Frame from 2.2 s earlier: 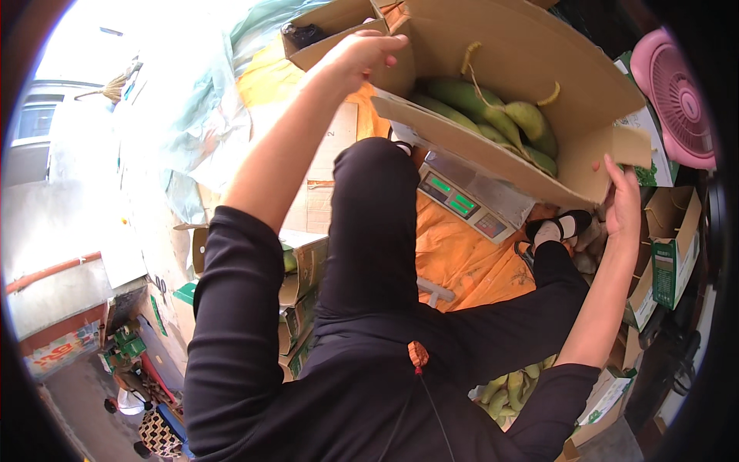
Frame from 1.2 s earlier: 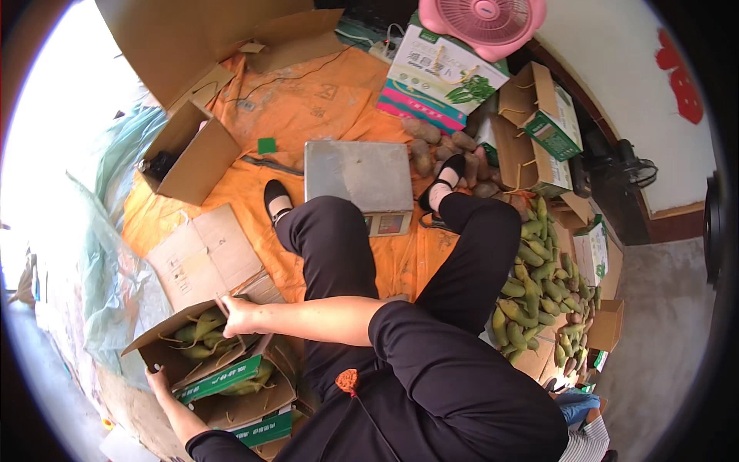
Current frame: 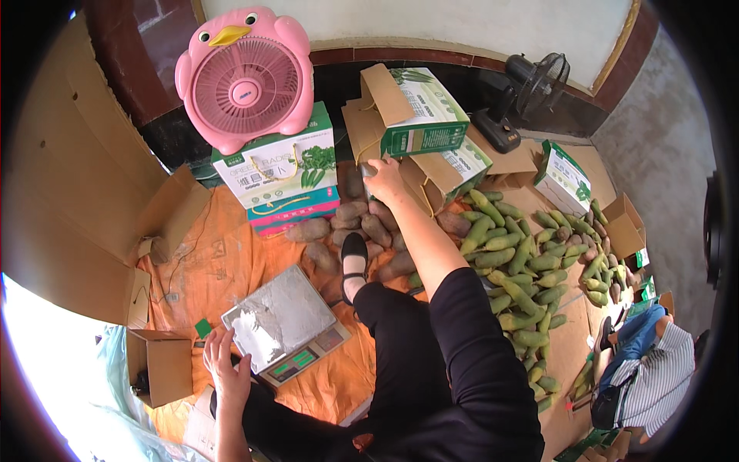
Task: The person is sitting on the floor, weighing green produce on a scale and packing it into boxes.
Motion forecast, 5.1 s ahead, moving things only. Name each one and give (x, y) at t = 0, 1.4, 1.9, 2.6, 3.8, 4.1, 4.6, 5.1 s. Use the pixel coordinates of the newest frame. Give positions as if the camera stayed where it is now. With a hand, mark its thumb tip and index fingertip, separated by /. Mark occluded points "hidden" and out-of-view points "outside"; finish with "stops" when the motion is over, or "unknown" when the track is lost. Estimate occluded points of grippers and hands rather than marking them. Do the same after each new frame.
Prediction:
open cardboard radish box with yellow handles: (413, 110) (433, 147) (430, 157) (384, 129) (239, 315) (254, 318) (252, 316) (239, 320)
left hand: (245, 361)/(231, 333) (241, 357)/(228, 329) (244, 355)/(231, 331) (357, 442)/(353, 435) (249, 355)/(247, 340) (257, 356)/(256, 343) (242, 374)/(229, 341) (229, 377)/(219, 359)
right hand: (365, 181)/(372, 162) (454, 198)/(460, 171) (482, 167)/(480, 150) (419, 204)/(426, 180) (452, 276)/(452, 267) (441, 353)/(440, 354) (430, 369)/(431, 368) (428, 371)/(429, 369)

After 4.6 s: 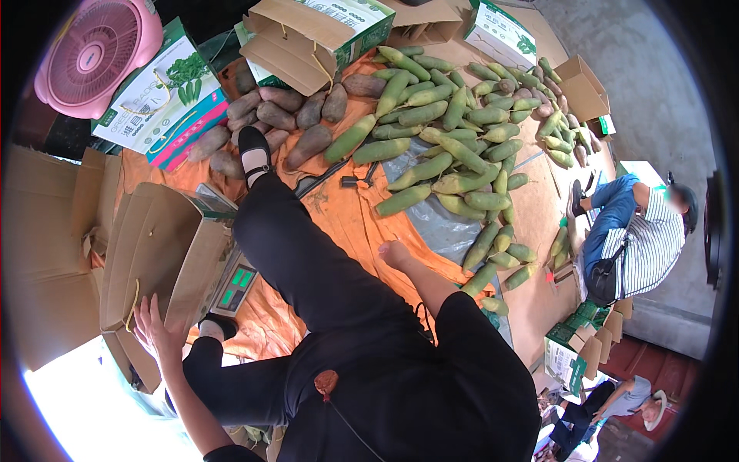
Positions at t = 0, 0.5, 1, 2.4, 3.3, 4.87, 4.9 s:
long green radish: (458, 150) (458, 150) (458, 150) (441, 164) (180, 267) hidden hidden
left hand: (178, 325)/(153, 297) (177, 332)/(163, 318) (175, 327)/(164, 318) (178, 325)/(173, 323) (178, 324)/(170, 316) (173, 333)/(167, 326) (175, 330)/(169, 323)
right hand: (378, 253)/(380, 251) (377, 256)/(378, 254) (434, 209)/(435, 206) (440, 185)/(442, 184) (186, 247)/(181, 242) (420, 171)/(417, 165) (422, 169)/(418, 161)

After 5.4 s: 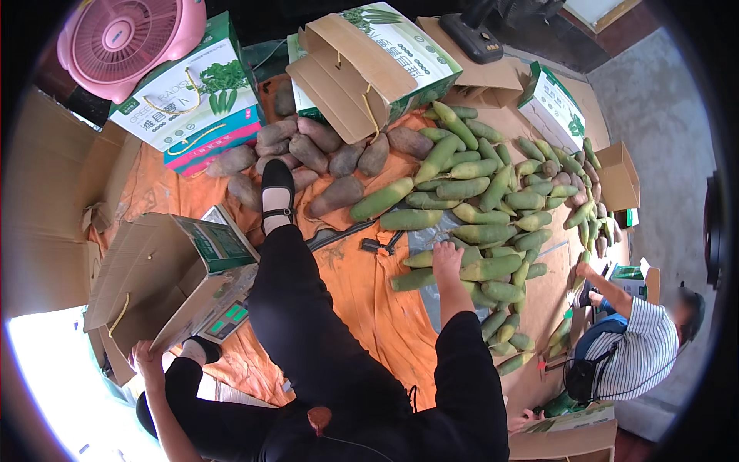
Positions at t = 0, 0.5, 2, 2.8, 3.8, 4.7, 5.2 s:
empty white and green radish box: hidden hidden (384, 54) (384, 54) (316, 51) (330, 49) outside
green radish: (436, 258) (412, 214) (191, 271) stops
left hand: (158, 349)/(152, 346) (165, 345)/(162, 341) (163, 342)/(157, 333) (167, 349)/(162, 341) (186, 363)/(171, 342) (274, 98)/(276, 91) (285, 20)/(290, 13)
right hand: (441, 252)/(440, 248) (410, 244)/(420, 218) (335, 285)/(333, 270) (316, 136)/(352, 131) (326, 128)/(351, 122) (360, 111)/(371, 107) (376, 89)/(408, 93)

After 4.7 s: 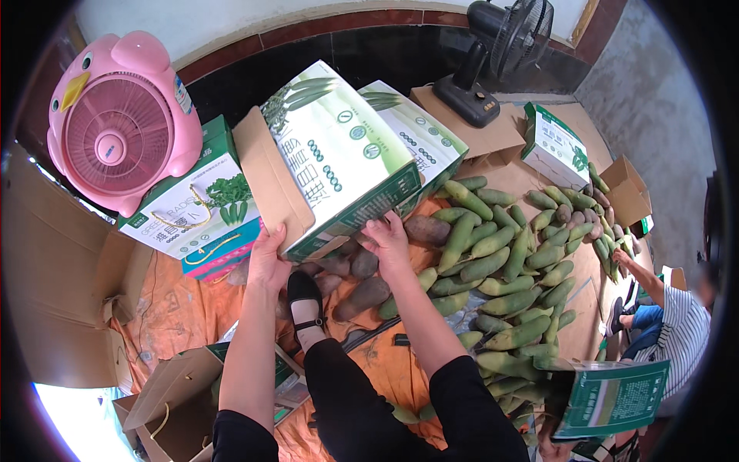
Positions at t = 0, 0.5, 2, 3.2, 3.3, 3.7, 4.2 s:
empty white and green radish box: (329, 162) (351, 112) (349, 156) stops
green radish: hidden hidden hidden (467, 337) (462, 336) (313, 318) (181, 425)
left hand: (281, 224)/(282, 213) (278, 151)/(281, 136) outside/(185, 440) (219, 447)/(215, 445) (220, 447)/(217, 446) (219, 443)/(213, 441) (217, 440)/(211, 433)
right hand: (370, 222)/(379, 211) (380, 190)/(411, 183) (392, 411)/(393, 404) (471, 365)/(481, 341) (469, 363)/(477, 339) (335, 376)/(313, 333) (190, 418)/(185, 409)

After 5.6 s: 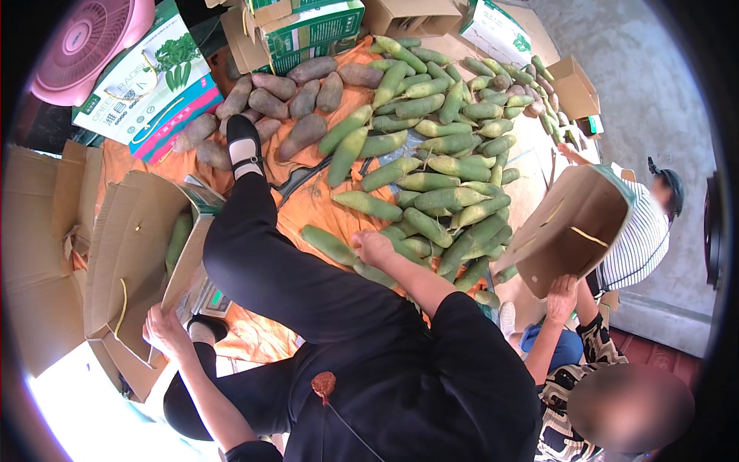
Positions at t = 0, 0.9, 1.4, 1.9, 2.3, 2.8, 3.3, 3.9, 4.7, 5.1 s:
open cardboard radish box with yellow handles: (150, 260) (149, 277) (144, 265) (144, 265) (144, 265) (154, 264) (152, 259) (153, 279) (152, 266) (152, 267)
yellowish green radish: (346, 156) (346, 156) (346, 156) (346, 156) (347, 159) (349, 157) (227, 141) (164, 283) (173, 274) (173, 274)
left hand: (168, 308)/(160, 306) (171, 320)/(159, 303) (244, 401)/(221, 394) (225, 377)/(221, 330) (197, 322)/(185, 298) (179, 327)/(164, 314) (175, 317)/(170, 316) (172, 316)/(167, 315) (168, 318)/(161, 316) (167, 319)/(161, 315)
right hand: (358, 250)/(357, 242) (381, 240)/(383, 231) (380, 175)/(382, 168) (370, 145)/(372, 127) (373, 135)/(379, 123) (373, 137)/(372, 128) (238, 102)/(234, 84) (134, 269)/(130, 260) (351, 258)/(351, 249) (369, 243)/(370, 238)

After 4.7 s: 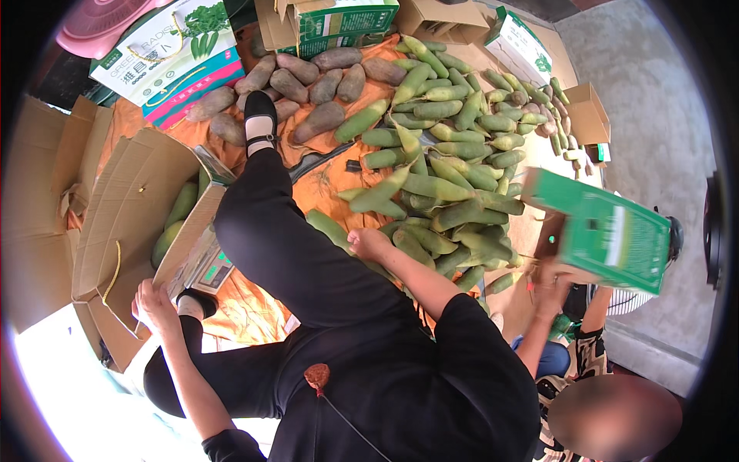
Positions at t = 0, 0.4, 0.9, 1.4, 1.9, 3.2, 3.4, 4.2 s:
empty white and green radish box: hidden hidden hidden (399, 80) (401, 86) (391, 149) (375, 153) (405, 52)
left hand: (160, 287)/(153, 284) (158, 288)/(152, 284) (159, 290)/(153, 285) (162, 288)/(155, 282) (162, 291)/(155, 284) (162, 289)/(156, 285) (163, 290)/(159, 289) (172, 284)/(169, 285)
right hand: (352, 248)/(352, 240) (371, 237)/(372, 232) (375, 209)/(377, 205) (379, 199)/(381, 199) (449, 114)/(459, 107) (470, 164)/(479, 167) (452, 177)/(460, 170) (510, 124)/(518, 112)

